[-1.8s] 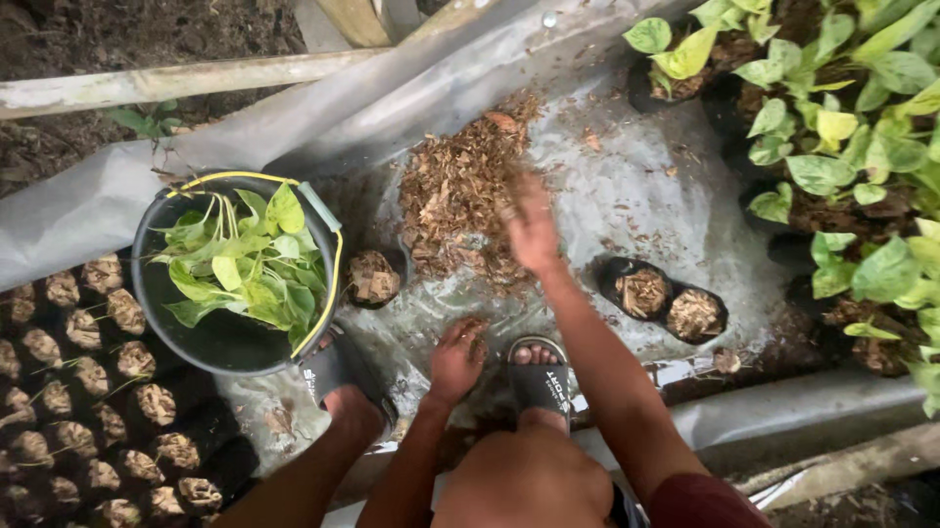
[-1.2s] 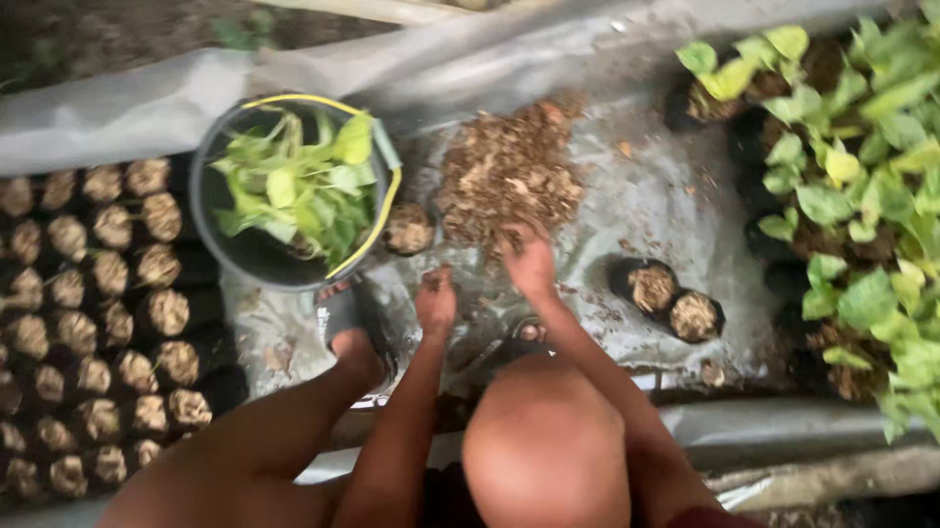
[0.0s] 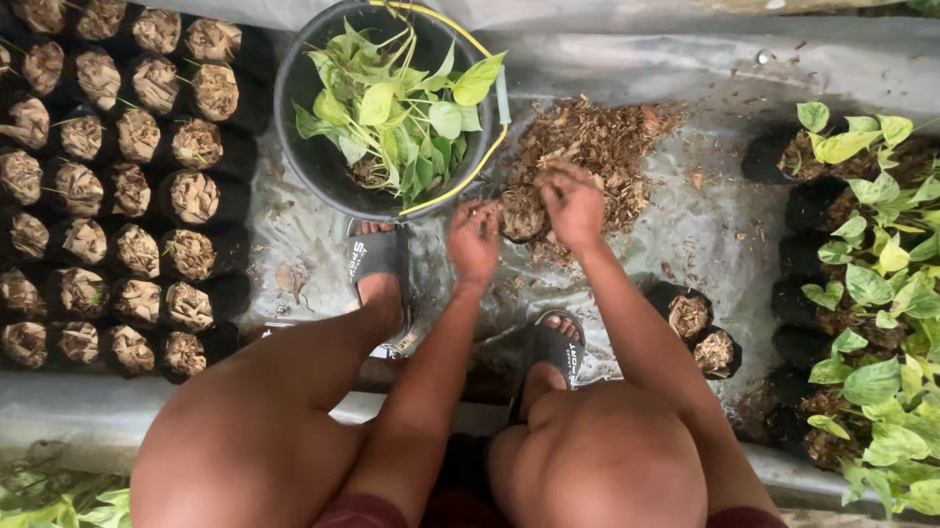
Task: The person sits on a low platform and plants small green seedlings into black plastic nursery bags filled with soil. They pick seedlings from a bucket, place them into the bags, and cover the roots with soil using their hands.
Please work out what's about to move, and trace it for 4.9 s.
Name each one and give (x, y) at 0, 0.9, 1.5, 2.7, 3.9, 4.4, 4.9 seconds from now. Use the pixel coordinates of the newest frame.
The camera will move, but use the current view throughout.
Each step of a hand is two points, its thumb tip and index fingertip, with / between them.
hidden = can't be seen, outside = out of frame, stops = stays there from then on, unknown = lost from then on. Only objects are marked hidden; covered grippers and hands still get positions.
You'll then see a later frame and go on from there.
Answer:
black nursery bag with soil: (520, 213) (517, 219) (513, 221) (515, 215) (536, 238) stops
green leafy seedling: hidden hidden hidden hidden (325, 53) (511, 250) (573, 170)
left hand: (494, 215)/(493, 202) (493, 225)/(477, 212) (497, 229)/(500, 217) (499, 228)/(506, 225) (326, 54)/(334, 49) (521, 219)/(539, 194) (558, 244)/(555, 214)
right hand: (545, 188)/(540, 182) outside (528, 228)/(518, 212) (527, 224)/(533, 220) (611, 218)/(612, 194) (571, 235)/(579, 215) (591, 231)/(584, 220)

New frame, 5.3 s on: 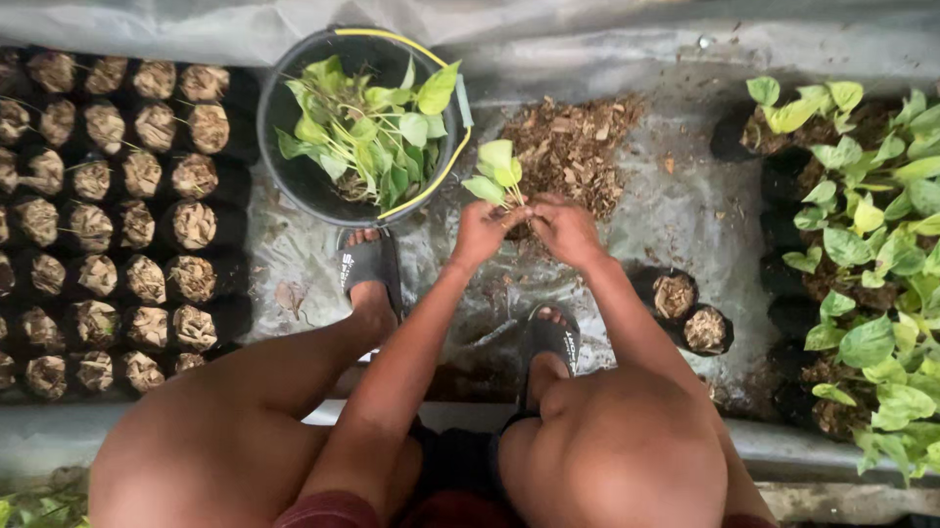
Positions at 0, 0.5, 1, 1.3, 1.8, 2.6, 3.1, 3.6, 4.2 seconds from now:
green leafy seedling: (498, 179) (463, 194) (489, 208) (494, 212) (483, 215) (476, 220) (489, 211) stops
left hand: (525, 212)/(523, 199) (501, 204)/(498, 195) (511, 222)/(504, 210) (511, 222)/(501, 213) (510, 224)/(501, 207) (503, 229)/(493, 214) (499, 232)/(497, 212) (498, 235)/(496, 219) (492, 234)/(494, 219)
right hand: (535, 221)/(528, 205) (526, 240)/(531, 220) (534, 226)/(538, 211) (553, 193)/(557, 163) (575, 220)/(563, 201) (519, 224)/(524, 189) (528, 235)/(527, 214) (521, 217)/(522, 192) (523, 210)/(527, 191)

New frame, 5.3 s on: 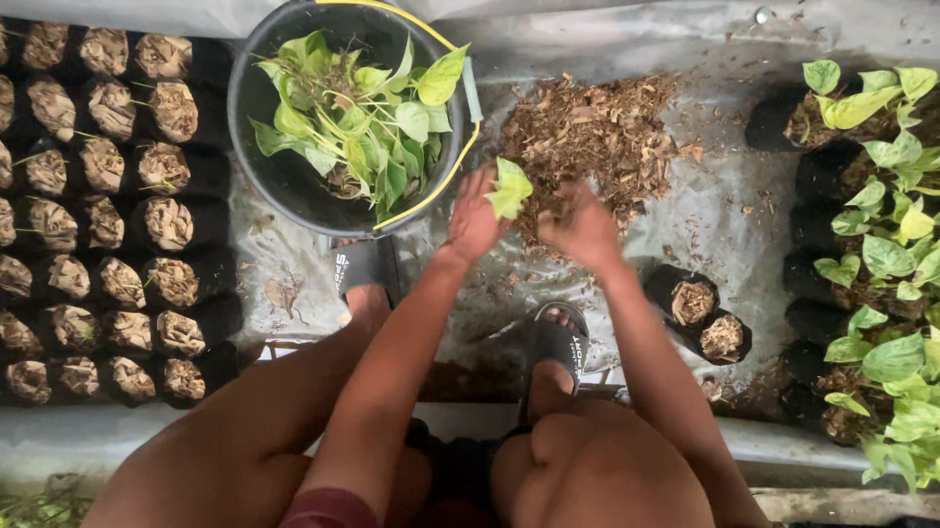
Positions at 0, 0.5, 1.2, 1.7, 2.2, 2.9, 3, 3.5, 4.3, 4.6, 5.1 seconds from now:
black nursery bag with soil: (520, 220) (517, 230) (517, 219) (524, 220) (530, 216) (531, 210) (537, 211) (521, 219) (528, 214) stops
green leafy seedling: (508, 189) (508, 203) (513, 189) (511, 187) (512, 172) (506, 184) (509, 183) (515, 212) (518, 224) (535, 215) (532, 179)
left hand: (507, 216)/(509, 192) (494, 214)/(493, 212) (506, 208)/(502, 202) (501, 213)/(500, 214) (521, 211)/(503, 205) (518, 191)/(511, 182) (522, 193)/(514, 179) (509, 211)/(504, 193) (511, 223)/(525, 186) (508, 214)/(525, 187) (509, 207)/(509, 193)
right hand: (543, 215)/(561, 188) (529, 219)/(532, 202) (543, 202)/(546, 183) (545, 216)/(549, 206) (561, 190)/(559, 168) (581, 218)/(585, 195) (580, 214)/(588, 194) (542, 194)/(545, 189) (544, 208)/(552, 192) (544, 211)/(542, 190) (554, 209)/(563, 213)

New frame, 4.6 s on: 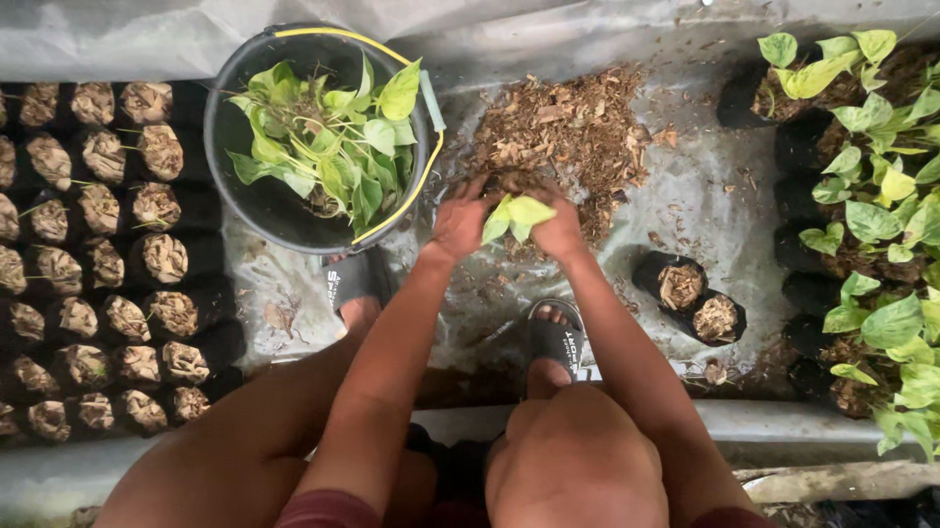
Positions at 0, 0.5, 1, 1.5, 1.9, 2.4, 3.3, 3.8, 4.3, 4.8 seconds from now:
black nursery bag with soil: (508, 214) (512, 217) (513, 224) (512, 212) (505, 208) (484, 208) (485, 229) (493, 225) stops
green leafy seedling: (515, 217) (511, 185) (527, 205) (520, 195) (499, 172) (475, 181) (467, 200) (495, 209) (494, 220) (490, 204)
left hand: (487, 218)/(502, 191) (490, 211)/(489, 197) (496, 219)/(494, 205) (504, 216)/(486, 185) (497, 204)/(485, 180) (494, 203)/(472, 187) (488, 215)/(474, 193) (491, 222)/(484, 201) stops
right hand: (524, 212)/(521, 192) (533, 210)/(543, 212) (535, 217)/(537, 215) (520, 184)/(526, 176) (528, 180)/(531, 162) (531, 260)/(526, 225) (510, 231)/(513, 198) (513, 222)/(521, 195) (518, 234)/(520, 221) (517, 212)/(523, 192)

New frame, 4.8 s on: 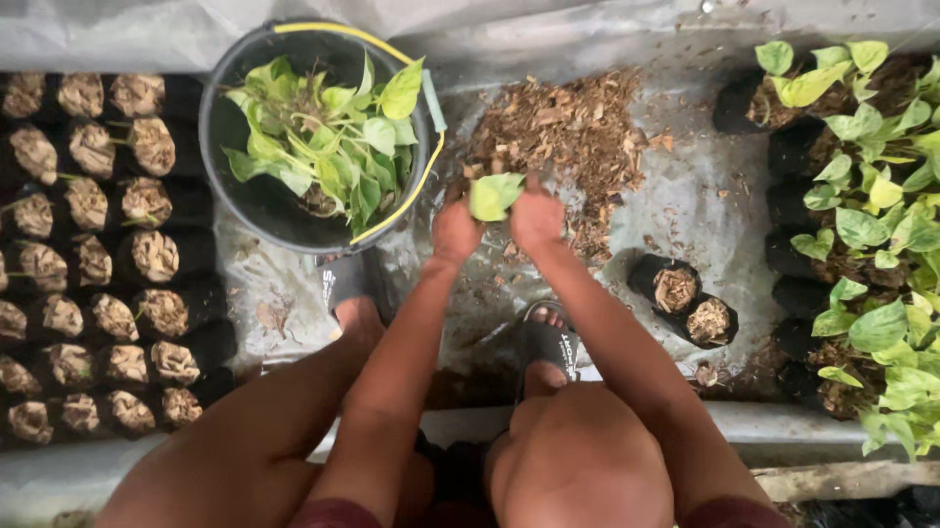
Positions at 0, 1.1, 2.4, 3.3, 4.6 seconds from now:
black nursery bag with soil: (496, 210) (492, 196) (765, 160) (773, 161) (773, 161)
black nursery bag with soil: (667, 285) (667, 285) (667, 285) (667, 285) (506, 221)
green leafy seedling: (495, 195) (509, 181) (827, 180) (840, 179) (840, 179)
left hand: (488, 218)/(479, 193) (486, 213)/(450, 181) (582, 279)/(578, 252) (533, 175)/(528, 161) (488, 224)/(493, 215)
right hand: (516, 207)/(523, 187) (528, 197)/(531, 173) (755, 190)/(748, 183) (595, 196)/(625, 163) (512, 232)/(512, 212)

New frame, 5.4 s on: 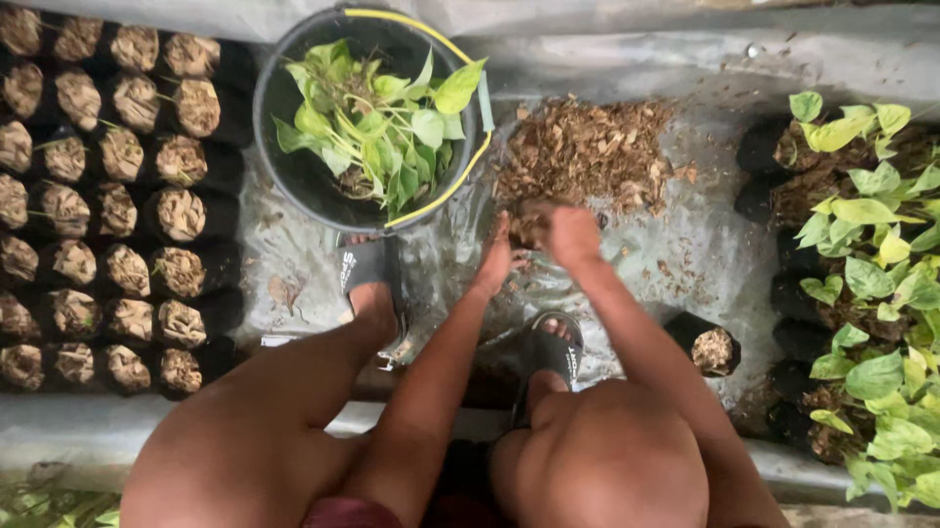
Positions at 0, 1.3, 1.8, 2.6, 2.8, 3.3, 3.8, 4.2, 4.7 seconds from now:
green leafy seedling: hidden (314, 84) outside (559, 178) (558, 171) (497, 191) (520, 222) stops
left hand: (502, 219)/(505, 222) (325, 124)/(339, 109) (350, 61)/(339, 41) (574, 215)/(583, 190) (573, 219)/(565, 191) (525, 214)/(518, 204) (520, 239)/(518, 227) stops
right hand: (537, 234)/(533, 212) (545, 248)/(543, 224) (590, 254)/(586, 233) (599, 229)/(598, 214) (594, 223)/(598, 208) (559, 232)/(565, 215) (592, 207)/(578, 167) (589, 205)/(583, 185) (552, 235)/(548, 220)

